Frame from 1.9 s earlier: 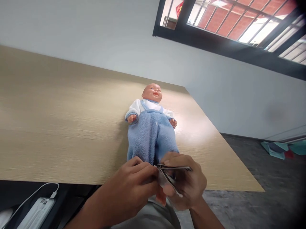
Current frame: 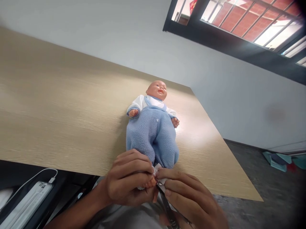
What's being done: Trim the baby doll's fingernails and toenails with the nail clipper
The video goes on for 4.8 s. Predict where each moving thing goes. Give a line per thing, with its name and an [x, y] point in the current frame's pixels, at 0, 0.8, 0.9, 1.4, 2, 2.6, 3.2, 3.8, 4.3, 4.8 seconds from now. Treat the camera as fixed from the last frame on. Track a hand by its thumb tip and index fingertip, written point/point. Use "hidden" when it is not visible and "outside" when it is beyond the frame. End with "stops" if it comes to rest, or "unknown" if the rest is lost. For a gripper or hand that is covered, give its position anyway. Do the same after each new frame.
metal nail clipper: [168, 204] [159, 190] [159, 190] [158, 195] [155, 197] [151, 195] [168, 187] [179, 202] [158, 199] [156, 198]
left hand: [155, 179]/[152, 183] [155, 181]/[152, 183] [155, 181]/[152, 184] [155, 181]/[151, 184] [155, 182]/[152, 183] [154, 185]/[153, 182] [148, 178]/[146, 178] [153, 173]/[152, 174] [152, 172]/[150, 176] [153, 178]/[153, 178]
right hand: [165, 211]/[164, 197] [161, 204]/[159, 205] [162, 199]/[156, 206] [160, 204]/[153, 208] [161, 200]/[154, 210] [163, 199]/[149, 202] [168, 193]/[162, 183] [172, 212]/[170, 196] [155, 209]/[158, 202] [159, 192]/[154, 199]

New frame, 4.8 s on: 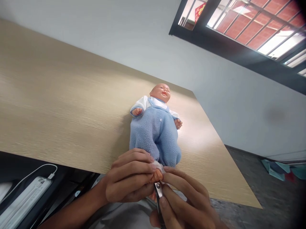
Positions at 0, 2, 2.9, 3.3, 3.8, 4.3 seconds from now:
metal nail clipper: [159, 198] [159, 200] [153, 200] [152, 196] [150, 198] [149, 194]
right hand: [163, 193]/[157, 199] [156, 214]/[158, 206] [158, 199]/[154, 201] [159, 195]/[153, 202] [153, 199]/[151, 206] [152, 199]/[150, 206]

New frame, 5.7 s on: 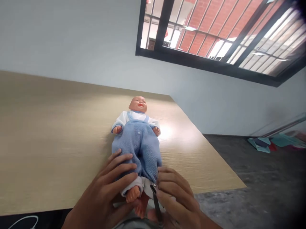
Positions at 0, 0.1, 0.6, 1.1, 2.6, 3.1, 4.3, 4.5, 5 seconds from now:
metal nail clipper: [156, 200] [156, 196] [153, 187] [180, 171] [169, 146] [168, 146] [174, 147] [170, 146] [162, 149]
baby doll in blue overalls: [137, 142] [137, 143] [140, 141] [144, 149] [139, 150] [138, 150] [138, 152] [139, 150] [140, 149]
left hand: [133, 192]/[139, 178] [134, 193]/[140, 182] [137, 204]/[139, 191] unknown
right hand: [155, 204]/[153, 200] [152, 199]/[152, 191] [151, 192]/[150, 183] [170, 174]/[178, 163] [162, 144]/[167, 145] [162, 144]/[165, 145] [164, 143]/[169, 144] [165, 145]/[168, 145] [156, 152]/[161, 149]

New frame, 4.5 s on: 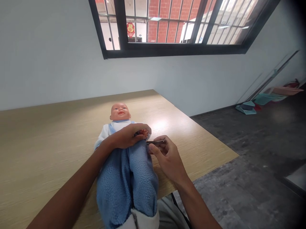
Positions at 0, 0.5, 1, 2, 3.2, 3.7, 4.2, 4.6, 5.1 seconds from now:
metal nail clipper: [156, 142] [150, 148] [147, 140] [142, 135] [149, 136] [147, 134] [145, 130] [152, 130] [149, 133]
right hand: [150, 143]/[154, 142] [144, 153]/[149, 148] [145, 145]/[147, 141] [140, 136]/[141, 136] [145, 140]/[148, 134] [144, 138]/[145, 135] [141, 133]/[142, 132] [145, 132]/[150, 131] [143, 137]/[145, 133]

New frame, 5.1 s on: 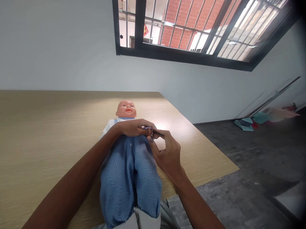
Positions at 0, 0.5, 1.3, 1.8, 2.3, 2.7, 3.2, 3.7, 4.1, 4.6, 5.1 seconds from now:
metal nail clipper: [157, 134] [156, 133] [154, 127] [159, 128] [157, 126] [156, 126] [154, 125] [156, 119] [145, 115] [110, 133] [111, 137]
left hand: [154, 133]/[157, 138] [153, 133]/[156, 138] [150, 135]/[149, 138] [153, 135]/[154, 134] [151, 132]/[151, 133] [150, 132]/[150, 134] [150, 131]/[150, 134] [152, 137]/[152, 140] [115, 136]/[122, 130] [107, 145]/[108, 143] [107, 139]/[109, 134]
right hand: [151, 137]/[154, 133] [151, 136]/[152, 133] [147, 131]/[154, 133] [154, 134]/[157, 128] [153, 131]/[155, 130] [152, 130]/[155, 130] [148, 129]/[153, 130] [153, 122]/[155, 122] [140, 120]/[142, 118] [107, 141]/[105, 135] [112, 142]/[108, 135]

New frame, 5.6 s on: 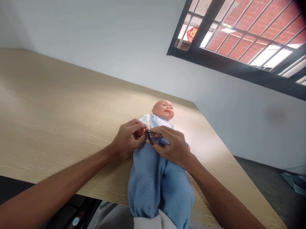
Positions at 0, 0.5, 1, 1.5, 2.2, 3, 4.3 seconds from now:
right hand: [151, 139]/[148, 132] [150, 139]/[147, 133] [149, 137]/[145, 131] [152, 138]/[153, 128] [151, 137]/[148, 128] [150, 138]/[144, 138] [154, 140]/[145, 137]

